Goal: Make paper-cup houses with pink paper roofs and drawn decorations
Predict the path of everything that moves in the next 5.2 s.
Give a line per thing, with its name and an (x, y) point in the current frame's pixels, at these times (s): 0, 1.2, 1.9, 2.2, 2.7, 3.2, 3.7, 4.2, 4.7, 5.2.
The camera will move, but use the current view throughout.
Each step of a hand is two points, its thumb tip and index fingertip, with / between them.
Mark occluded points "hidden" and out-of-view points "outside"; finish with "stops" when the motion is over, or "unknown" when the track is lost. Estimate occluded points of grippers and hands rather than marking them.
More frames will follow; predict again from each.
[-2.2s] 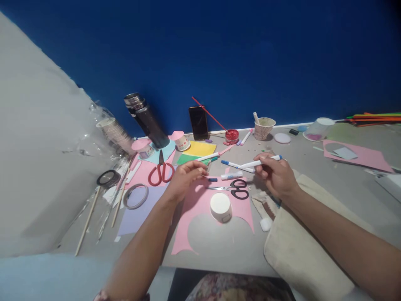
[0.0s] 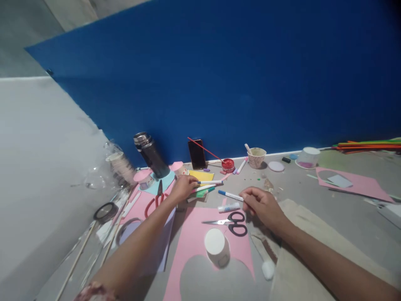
white paper cup with drawn door: (216, 246) (216, 246) (216, 246) (216, 246) (216, 246) (216, 246) (216, 246) (220, 239) (213, 214) (215, 220)
white marker with pink ends: (205, 187) (205, 187) (205, 187) (204, 186) (207, 183) (242, 184) (257, 178) (248, 192) (249, 211) (245, 221)
left hand: (197, 182)/(198, 181) (193, 201)/(196, 198) (185, 190)/(189, 191) (190, 189)/(193, 190) (195, 190)/(197, 191) (196, 200)/(193, 212) (200, 250)/(203, 211) (211, 227)/(215, 217) (207, 194)/(220, 199) (205, 200)/(223, 205)
right hand: (241, 194)/(242, 200) (247, 200)/(244, 199) (239, 178)/(240, 170) (236, 179)/(237, 171) (219, 185)/(217, 179) (245, 178)/(244, 182) (256, 172)/(257, 176) (245, 186)/(246, 189) (236, 211)/(238, 215) (231, 219)/(233, 221)

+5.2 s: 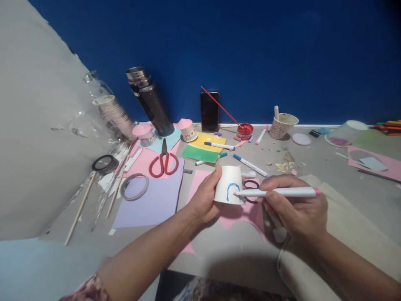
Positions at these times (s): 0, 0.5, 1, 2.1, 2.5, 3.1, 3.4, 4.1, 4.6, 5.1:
white marker with pink ends: (278, 193) (276, 195) (278, 196) (279, 196) (279, 198) (280, 199) (278, 197) (280, 196) (278, 202) (276, 206)
left hand: (219, 164)/(240, 172) (222, 161)/(236, 168) (223, 162)/(236, 167) (221, 165)/(235, 168) (221, 165)/(234, 168) (219, 165)/(233, 168) (221, 166)/(233, 168) (224, 169)/(233, 170) stops
right hand: (264, 189)/(263, 191) (261, 193)/(260, 197) (260, 192)/(259, 198) (264, 192)/(263, 202) (264, 194)/(263, 204) (263, 197)/(263, 207) (260, 196)/(257, 201) (263, 195)/(261, 200) (262, 199)/(258, 206) (261, 201)/(259, 211)

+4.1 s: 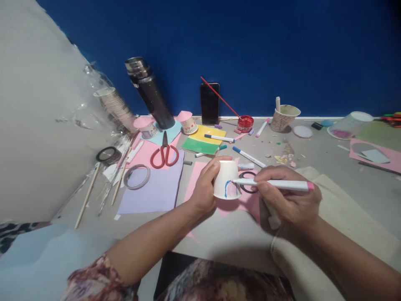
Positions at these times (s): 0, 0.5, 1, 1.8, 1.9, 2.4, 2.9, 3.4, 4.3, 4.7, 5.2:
white paper cup with drawn door: (227, 180) (227, 179) (227, 179) (227, 179) (226, 178) (226, 179) (227, 180) (227, 180) (227, 180) (226, 176) (216, 167)
white marker with pink ends: (274, 184) (271, 189) (269, 193) (268, 195) (270, 191) (273, 188) (276, 188) (277, 189) (270, 193) (280, 173) (278, 156)
left hand: (222, 159)/(231, 161) (222, 159)/(229, 161) (222, 159)/(228, 161) (222, 159)/(229, 161) (222, 159)/(229, 160) (222, 159)/(230, 160) (224, 159)/(231, 161) (222, 159)/(232, 161) (222, 159)/(230, 162) (218, 157)/(228, 159) (206, 150)/(219, 152)
right hand: (258, 183)/(255, 188) (256, 187)/(252, 193) (255, 189)/(253, 197) (254, 192)/(251, 201) (255, 191)/(252, 200) (260, 187)/(257, 195) (262, 186)/(257, 193) (263, 185)/(258, 192) (257, 190)/(256, 202) (266, 169)/(265, 175) (278, 149)/(277, 157)

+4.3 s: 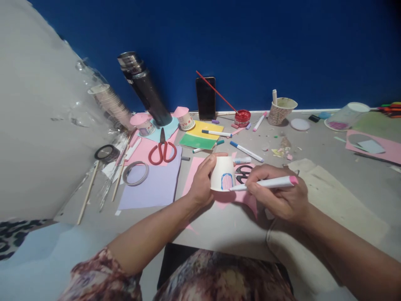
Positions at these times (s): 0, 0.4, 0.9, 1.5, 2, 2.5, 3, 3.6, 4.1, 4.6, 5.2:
white paper cup with drawn door: (223, 174) (222, 170) (213, 161) (217, 162) (225, 175) (231, 188) (231, 188) (231, 188) (231, 188) (231, 188) (229, 190)
white marker with pink ends: (264, 184) (273, 164) (272, 149) (265, 155) (266, 155) (275, 152) (272, 150) (247, 161) (236, 170) (233, 169) (264, 145)
pink marker cap: hidden hidden hidden hidden hidden hidden (207, 167) (212, 163) (216, 170) (215, 169) (257, 139)
left hand: (218, 153)/(226, 156) (214, 151)/(224, 154) (203, 144)/(215, 147) (206, 145)/(215, 146) (219, 159)/(227, 155) (224, 165)/(229, 161) (202, 152)/(204, 153) (212, 163)/(213, 165) (215, 170)/(218, 171) (215, 168)/(217, 167) (231, 212)/(239, 179)
right hand: (251, 182)/(250, 192) (261, 161)/(260, 167) (272, 141)/(272, 150) (265, 146)/(263, 156) (269, 145)/(263, 155) (279, 144)/(270, 153) (278, 139)/(276, 150) (250, 156)/(243, 159) (238, 166)/(229, 168) (238, 163)/(230, 164) (265, 146)/(259, 141)

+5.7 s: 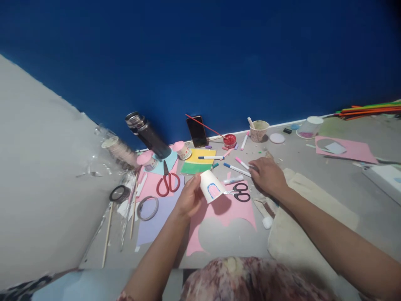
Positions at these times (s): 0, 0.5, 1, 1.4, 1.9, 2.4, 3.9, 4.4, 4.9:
white paper cup with drawn door: (211, 186) (202, 178) (199, 178) (198, 178) (198, 179) (204, 179) (214, 184) (210, 175) (214, 183)
white marker with green ends: (212, 167) (212, 167) (212, 167) (211, 166) (213, 172) (225, 162) (252, 161) (247, 165) (222, 193)
left hand: (199, 172)/(209, 174) (189, 164)/(206, 168) (189, 167)/(204, 170) (190, 166)/(202, 168) (188, 165)/(201, 169) (199, 174)/(203, 168) (214, 193)/(206, 178) (201, 165)/(210, 164) (207, 169)/(219, 171)
right hand: (251, 168)/(249, 165) (247, 169)/(245, 173) (233, 166)/(233, 172) (215, 168)/(216, 167) (221, 174)/(221, 171) (232, 168)/(237, 174) (246, 162)/(249, 167) (245, 163)/(247, 169) (237, 192)/(234, 189)

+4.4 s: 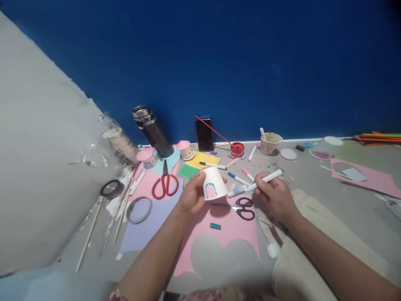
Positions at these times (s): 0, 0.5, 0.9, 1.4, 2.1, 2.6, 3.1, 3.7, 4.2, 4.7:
white paper cup with drawn door: (214, 184) (218, 194) (221, 198) stops
white marker with green ends: (263, 181) (252, 212) (250, 221) (250, 219) (253, 217) (250, 220) stops
left hand: (207, 172)/(216, 172) (211, 177)/(225, 181) (216, 180)/(227, 182) (215, 180)/(227, 182) (212, 180)/(228, 180) stops
right hand: (256, 177)/(256, 183) (246, 210)/(242, 207) (242, 217)/(237, 216) (242, 215)/(236, 213) (245, 214)/(240, 211) (241, 217)/(236, 215) (243, 215)/(239, 213) stops

